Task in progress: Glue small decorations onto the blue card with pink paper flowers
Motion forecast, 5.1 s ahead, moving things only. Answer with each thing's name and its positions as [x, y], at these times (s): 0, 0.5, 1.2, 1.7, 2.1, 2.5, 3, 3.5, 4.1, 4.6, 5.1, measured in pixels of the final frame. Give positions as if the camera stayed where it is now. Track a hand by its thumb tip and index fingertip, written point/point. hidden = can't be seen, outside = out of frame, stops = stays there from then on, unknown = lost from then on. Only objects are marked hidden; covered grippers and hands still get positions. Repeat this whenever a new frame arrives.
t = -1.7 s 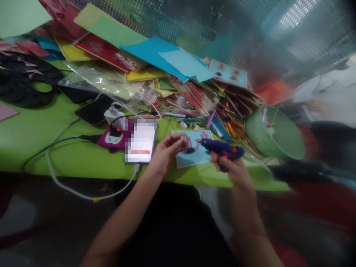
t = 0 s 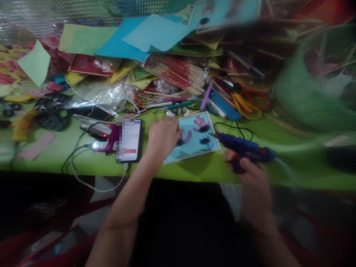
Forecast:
blue hot glue gun: [245, 148] [246, 149] [245, 149] [245, 148] [244, 147] [239, 145] [201, 138] [187, 135] [190, 134] stops
small pale shell decoration: [170, 113] [170, 113] [170, 113] [170, 113] [170, 113] [169, 120] [165, 128] stops
left hand: [179, 130]/[180, 130] [178, 131]/[179, 127] [179, 131]/[182, 132] [175, 134]/[179, 124] [170, 132]/[172, 128] [168, 129]/[170, 122] [160, 132]/[161, 124] [154, 133]/[159, 126] stops
right hand: [238, 157]/[230, 160] [239, 156]/[230, 160] [237, 156]/[229, 159] [238, 157]/[229, 158] [239, 157]/[229, 157] [232, 156]/[223, 156] [194, 149]/[193, 151] [178, 146]/[186, 149] [182, 145]/[189, 149] stops

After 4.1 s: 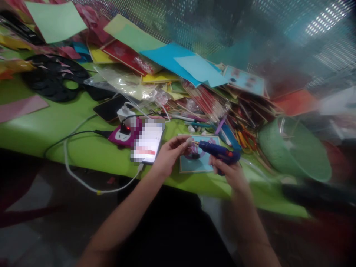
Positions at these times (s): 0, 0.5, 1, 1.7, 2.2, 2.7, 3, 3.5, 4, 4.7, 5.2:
blue hot glue gun: [220, 152] [219, 154] [220, 154] [221, 153] [220, 153] [221, 152] [220, 156] [222, 154] [222, 154] [221, 156] [235, 158]
right hand: [214, 159]/[211, 164] [213, 160]/[211, 165] [213, 160]/[213, 165] [214, 160]/[213, 166] [213, 160]/[212, 164] [214, 160]/[213, 164] [215, 163]/[214, 168] [215, 161]/[214, 165] [216, 161]/[214, 166] [214, 164]/[214, 167] [233, 167]/[224, 171]

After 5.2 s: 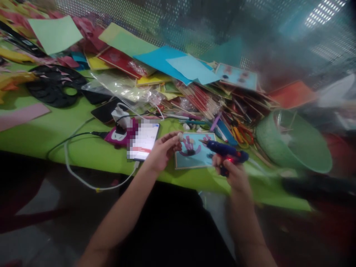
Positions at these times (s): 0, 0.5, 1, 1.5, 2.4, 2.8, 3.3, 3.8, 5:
blue hot glue gun: [228, 151] [233, 159] [235, 162] [235, 163] [241, 161] [241, 161] [244, 158] [268, 162] hidden
left hand: [180, 137]/[180, 134] [186, 140]/[187, 138] [184, 140]/[187, 139] [184, 141]/[187, 142] [181, 150]/[186, 141] [184, 153]/[188, 141] [185, 154]/[188, 142] [186, 151]/[187, 141] [176, 161]/[182, 152]
right hand: [225, 161]/[218, 165] [231, 167]/[223, 170] [233, 170]/[225, 172] [233, 171]/[226, 172] [237, 167]/[230, 170] [237, 168]/[229, 169] [241, 164]/[231, 165] [267, 166]/[253, 164] unknown

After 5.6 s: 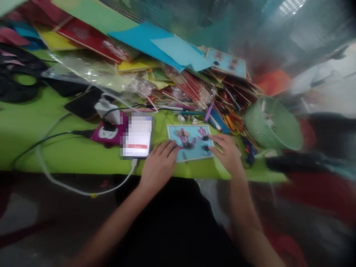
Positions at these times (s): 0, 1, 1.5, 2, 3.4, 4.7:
small white craft tool: [224, 147] [224, 147] [224, 147] hidden hidden [214, 139]
left hand: [174, 156]/[180, 147] [178, 156]/[179, 148] [177, 156]/[180, 147] [169, 155]/[177, 146] [170, 156]/[178, 148] [219, 136]/[217, 136]
right hand: [210, 147]/[209, 136] [222, 139]/[217, 140] [226, 140]/[220, 141] [226, 146]/[219, 146] [184, 119]/[178, 115] [208, 112]/[206, 113]

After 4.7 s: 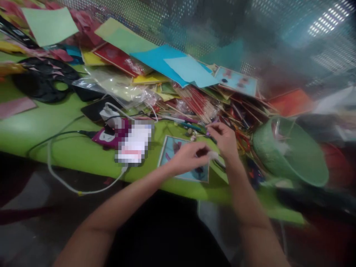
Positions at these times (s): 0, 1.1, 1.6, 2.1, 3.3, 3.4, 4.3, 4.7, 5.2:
small white craft tool: [214, 156] [226, 179] [225, 179] [224, 179] [224, 169] stops
teal green pens: [195, 127] [195, 127] [195, 127] [195, 127] [195, 127] [192, 125] [192, 127] [230, 136] hidden
left hand: [214, 155]/[213, 155] [219, 181]/[220, 179] [220, 180]/[219, 179] [219, 180]/[218, 179] [181, 133]/[183, 133] [184, 134]/[185, 133] [189, 139]/[189, 136] [192, 146]/[197, 136] [191, 142]/[191, 137]
right hand: [207, 128]/[205, 128] [179, 127]/[180, 129] [183, 129]/[183, 132] [193, 133]/[193, 133] [202, 132]/[199, 128] [200, 131]/[197, 128] [199, 131]/[197, 129] [227, 137]/[226, 133] [199, 135]/[195, 133]

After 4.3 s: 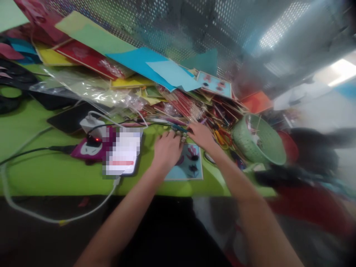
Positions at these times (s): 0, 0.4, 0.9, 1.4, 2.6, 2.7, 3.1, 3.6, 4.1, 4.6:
teal green pens: [181, 129] [215, 134] hidden hidden hidden hidden hidden hidden hidden hidden
left hand: [182, 140]/[180, 138] [185, 147]/[188, 137] [183, 143]/[182, 139] [184, 146]/[183, 141] [188, 150]/[186, 146] [188, 150]/[185, 146] [187, 150]/[185, 147] [187, 149]/[186, 144] [187, 149]/[186, 144] [191, 152]/[190, 147]
right hand: [189, 132]/[187, 131] [213, 135]/[212, 132] [188, 136]/[184, 134] [188, 132]/[182, 133] [175, 116]/[174, 113] [174, 117]/[172, 115] [171, 121]/[170, 122] [189, 130]/[189, 131] [187, 133]/[187, 133] [220, 187]/[221, 192]

